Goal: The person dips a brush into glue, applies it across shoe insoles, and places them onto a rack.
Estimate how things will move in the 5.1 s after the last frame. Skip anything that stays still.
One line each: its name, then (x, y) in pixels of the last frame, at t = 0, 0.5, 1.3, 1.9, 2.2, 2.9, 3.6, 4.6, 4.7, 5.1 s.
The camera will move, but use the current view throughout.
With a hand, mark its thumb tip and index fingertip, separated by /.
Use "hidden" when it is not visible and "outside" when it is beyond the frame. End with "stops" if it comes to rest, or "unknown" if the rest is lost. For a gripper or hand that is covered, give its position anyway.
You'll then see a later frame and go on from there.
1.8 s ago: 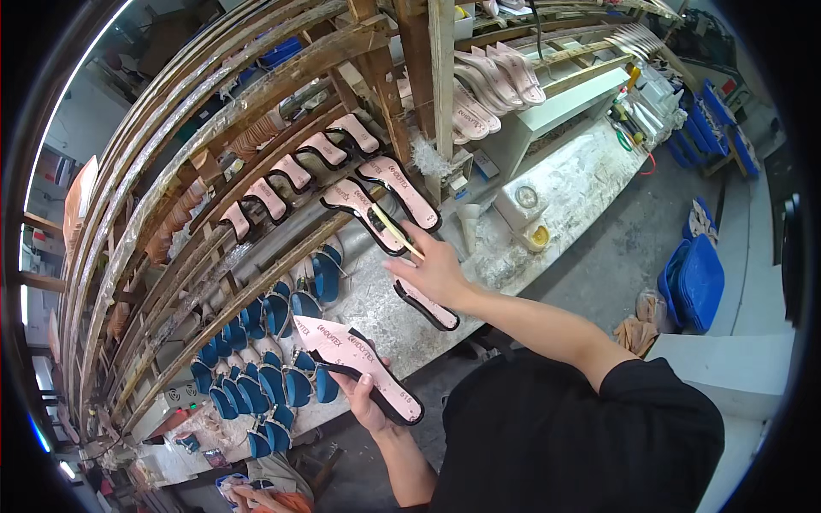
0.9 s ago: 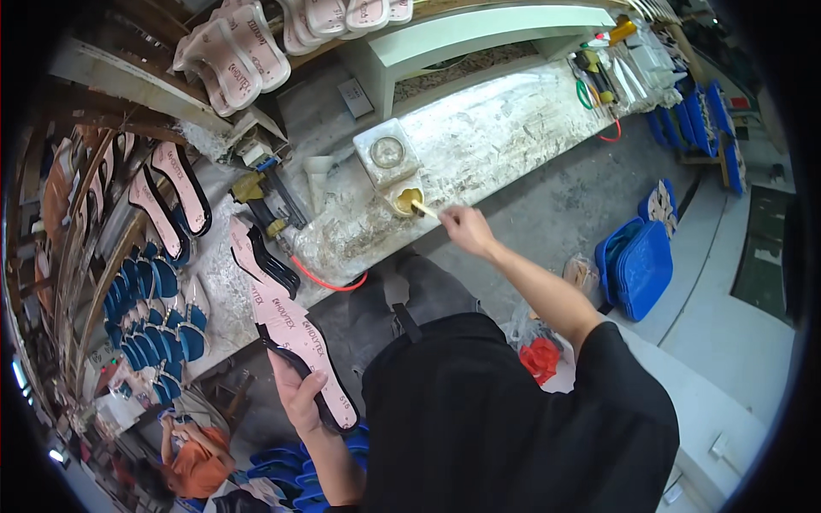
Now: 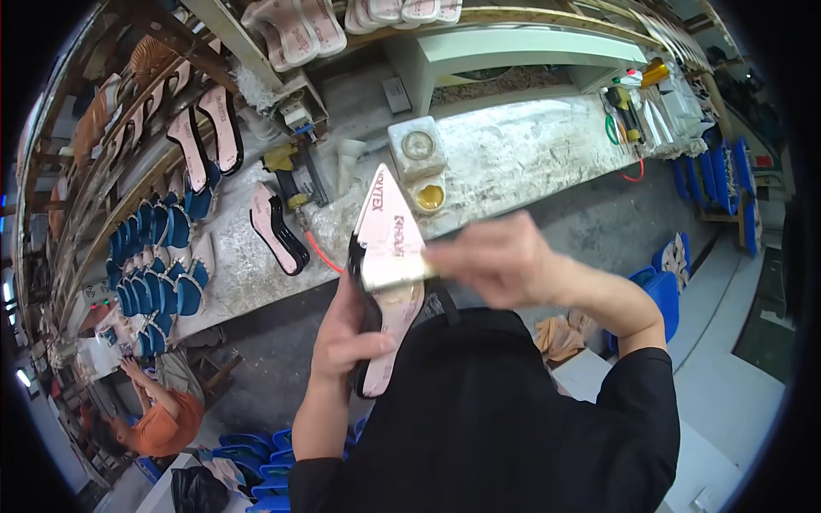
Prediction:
glue brush with cream handle: (408, 268) (387, 181) (356, 282) (347, 229) (389, 310) (324, 266) (347, 331) (307, 297) (294, 286) (341, 430)
pink insole with black trim: (391, 276) (375, 325) (328, 329) (342, 328) (325, 324) (313, 329) (287, 339) (279, 333) (274, 342) (254, 333)
left hand: (392, 348)/(374, 247) (384, 423)/(359, 316) (351, 409)/(307, 297) (386, 406)/(320, 292) (368, 388)/(312, 280) (343, 401)/(296, 280) (271, 370)/(268, 285) (243, 345)/(263, 285) (241, 352)/(262, 290) (219, 343)/(231, 287)
right hand: (462, 255)/(437, 243) (456, 190)/(420, 178) (428, 265)/(390, 263) (410, 224)/(379, 208) (432, 298)/(397, 292) (385, 248)/(345, 241) (403, 290)/(355, 300) (352, 260)/(319, 260) (334, 245)/(293, 244) (376, 397)/(344, 397)

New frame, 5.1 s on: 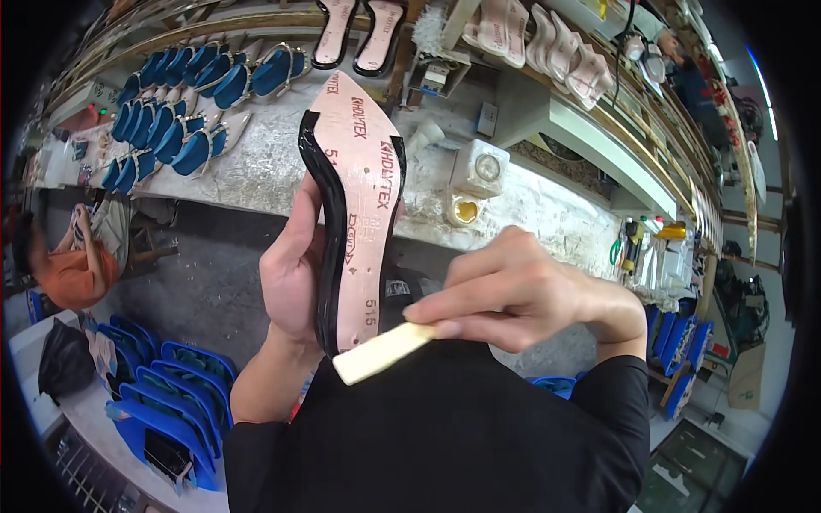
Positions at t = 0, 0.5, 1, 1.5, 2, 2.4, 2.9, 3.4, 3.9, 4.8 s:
glue brush with cream handle: (389, 350) (245, 173) (125, 116) (225, 38) (266, 83) (314, 53) (260, 82) (339, 184) (484, 218) (565, 151)
pink insole with black trim: (361, 205) (233, 153) (137, 112) (165, 62) (222, 30) (291, 22) stops
pink insole with black trim: hidden hidden hidden hidden (202, 54) (157, 105) (194, 129) (329, 187) (395, 246) (411, 262)
left hand: (291, 194)/(343, 153) (205, 176)/(236, 129) (120, 151)/(152, 109) (153, 75)/(181, 42) (194, 47)/(208, 28) (150, 110)/(160, 83) (177, 158)/(213, 105) (265, 286)/(333, 166) (345, 349)/(390, 224) (366, 366)/(412, 258)
right hand: (448, 326)/(420, 314) (306, 160)/(280, 146) (145, 94)/(144, 88) (180, 91)/(247, 29) (204, 118)/(240, 89) (277, 74)/(316, 58) (258, 111)/(273, 78) (419, 232)/(401, 192) (538, 244)/(535, 222) (589, 192)/(587, 167)

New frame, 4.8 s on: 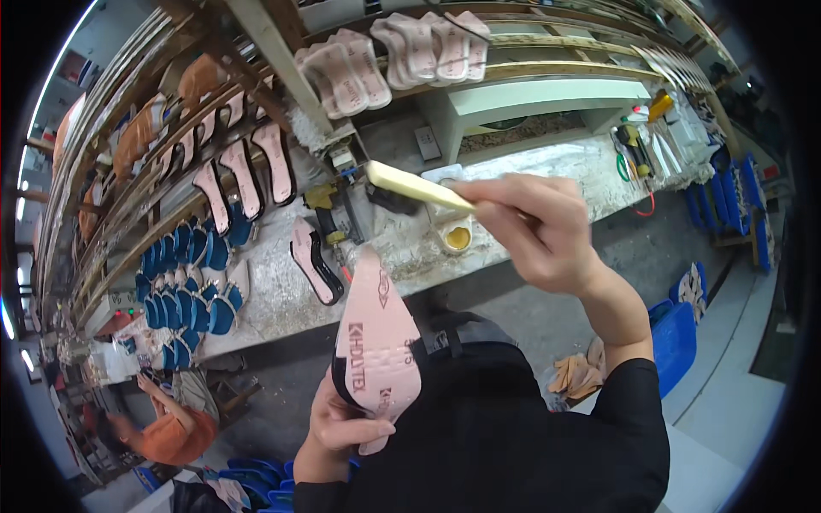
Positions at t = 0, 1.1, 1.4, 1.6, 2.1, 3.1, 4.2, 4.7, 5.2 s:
glue brush with cream handle: (421, 191) (370, 292) (355, 278) (359, 291) (366, 295) (376, 350) (307, 388) (186, 392) (143, 310)
pink insole with black trim: (377, 349) (374, 322) (368, 317) (370, 317) (371, 315) (358, 310) (281, 330) (198, 313) (183, 319)
left hand: (383, 437)/(372, 348) (363, 406)/(349, 294) (359, 402)/(338, 289) (356, 398)/(331, 283) (363, 402)/(336, 283) (276, 329)/(314, 278) (218, 370)/(231, 312) (153, 334)/(147, 299) (151, 342)/(160, 305)
right hand: (473, 206)/(454, 185) (416, 285)/(392, 269) (406, 280)/(383, 257) (408, 289)/(387, 272) (417, 279)/(385, 268) (419, 313)/(388, 318) (346, 350)/(317, 354) (194, 358)/(176, 357) (146, 295)/(144, 292)

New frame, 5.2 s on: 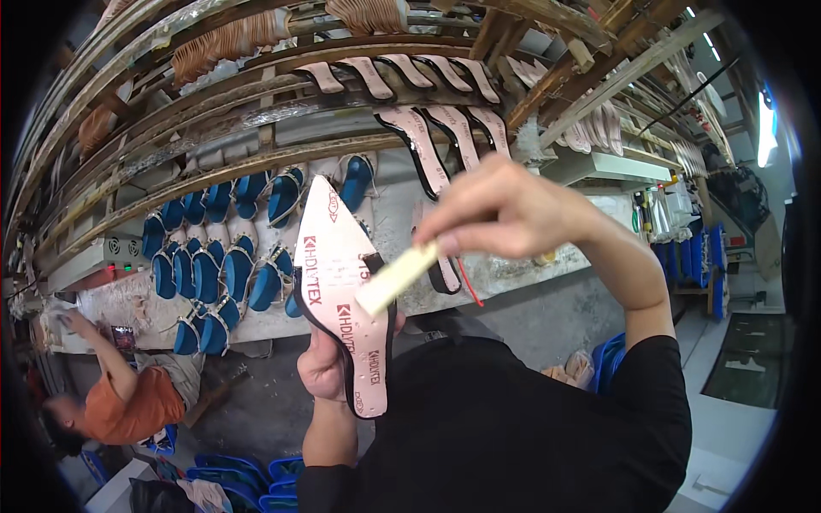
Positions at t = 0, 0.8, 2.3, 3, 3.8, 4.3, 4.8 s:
glue brush with cream handle: (402, 274) (423, 249) (580, 261) (547, 276) (546, 268) (603, 280) (612, 264)
pink insole with black trim: (346, 295) (348, 214) (377, 159) stops
pink insole with black trim: hidden hidden (369, 316) (510, 329) (519, 338) (524, 331) (596, 320)
left hand: (310, 331)/(329, 269) (322, 207)/(318, 177) (376, 318)/(361, 278) (518, 331)/(498, 298) (527, 341)/(509, 308) (533, 332)/(519, 300) (604, 347)/(585, 297)
right hand: (448, 251)/(427, 245) (405, 324)/(406, 241) (575, 271)/(574, 281) (558, 279)/(555, 282) (557, 275)/(554, 277) (614, 287)/(607, 286) (624, 272)/(624, 264)

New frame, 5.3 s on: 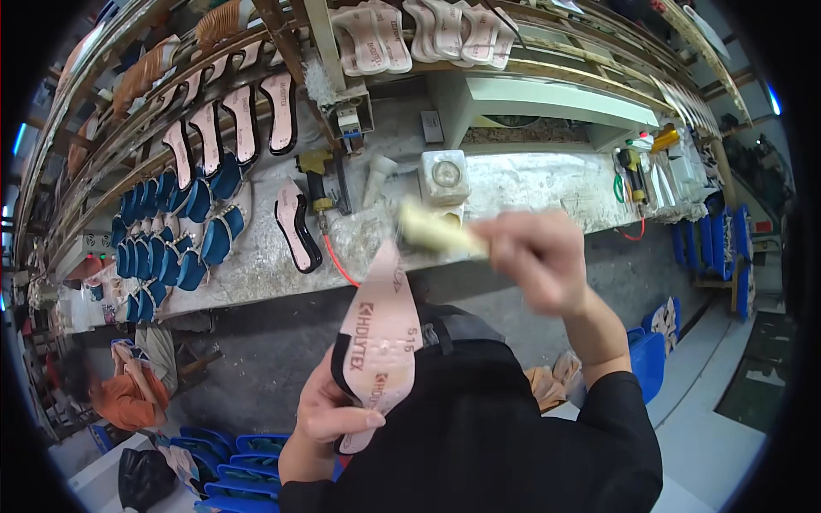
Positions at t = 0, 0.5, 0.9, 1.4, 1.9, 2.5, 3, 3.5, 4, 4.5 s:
glue brush with cream handle: (444, 233) (418, 328) (409, 333) (366, 286) (365, 291) (375, 295) (370, 334) (355, 292) (288, 297) (128, 204)
pink insole with black trim: (381, 344) (355, 336) (340, 327) (352, 325) (346, 324) (336, 325) (324, 318) (303, 312) (251, 310) (127, 276)
left hand: (373, 421)/(368, 323) (354, 407)/(345, 315) (344, 377)/(331, 285) (354, 404)/(339, 287) (344, 403)/(331, 276) (327, 384)/(323, 262) (251, 312)/(316, 253) (238, 312)/(287, 254) (190, 337)/(222, 263) (113, 314)/(128, 253)
right hand: (476, 237)/(456, 218) (461, 311)/(440, 301) (461, 317)/(435, 313) (419, 268)/(389, 260) (416, 277)/(388, 266) (430, 274)/(397, 266) (420, 305)/(386, 304) (397, 272)/(372, 265) (332, 259)/(299, 253) (135, 190)/(139, 188)

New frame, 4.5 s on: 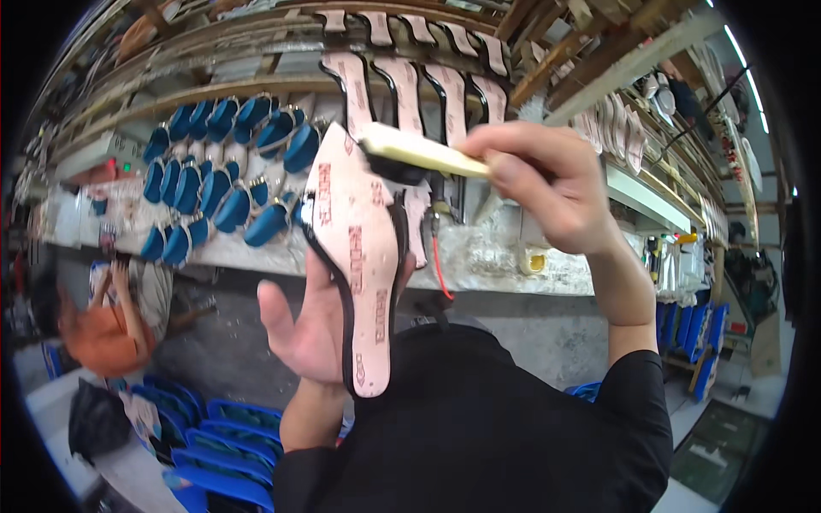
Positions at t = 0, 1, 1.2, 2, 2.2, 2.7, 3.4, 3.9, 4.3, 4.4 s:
glue brush with cream handle: (423, 155) (337, 129) (321, 153) (390, 156) (442, 178) (546, 253) (560, 259) (577, 270) (582, 284) (582, 288)
pink insole with black trim: (359, 254) (245, 126) (287, 111) (291, 94) stops
left hand: (249, 290)/(325, 207) (190, 123)/(251, 86) (250, 96)/(282, 76) (209, 223)/(251, 158) outside unknown
right hand: (495, 165)/(464, 152) (294, 191)/(326, 142) (270, 205)/(298, 166) (349, 174)/(369, 159) (405, 198)/(413, 183) (524, 269)/(518, 246) (557, 275)/(552, 253) (569, 285)/(564, 273) (574, 296)/(570, 290) (573, 297)/(569, 291)

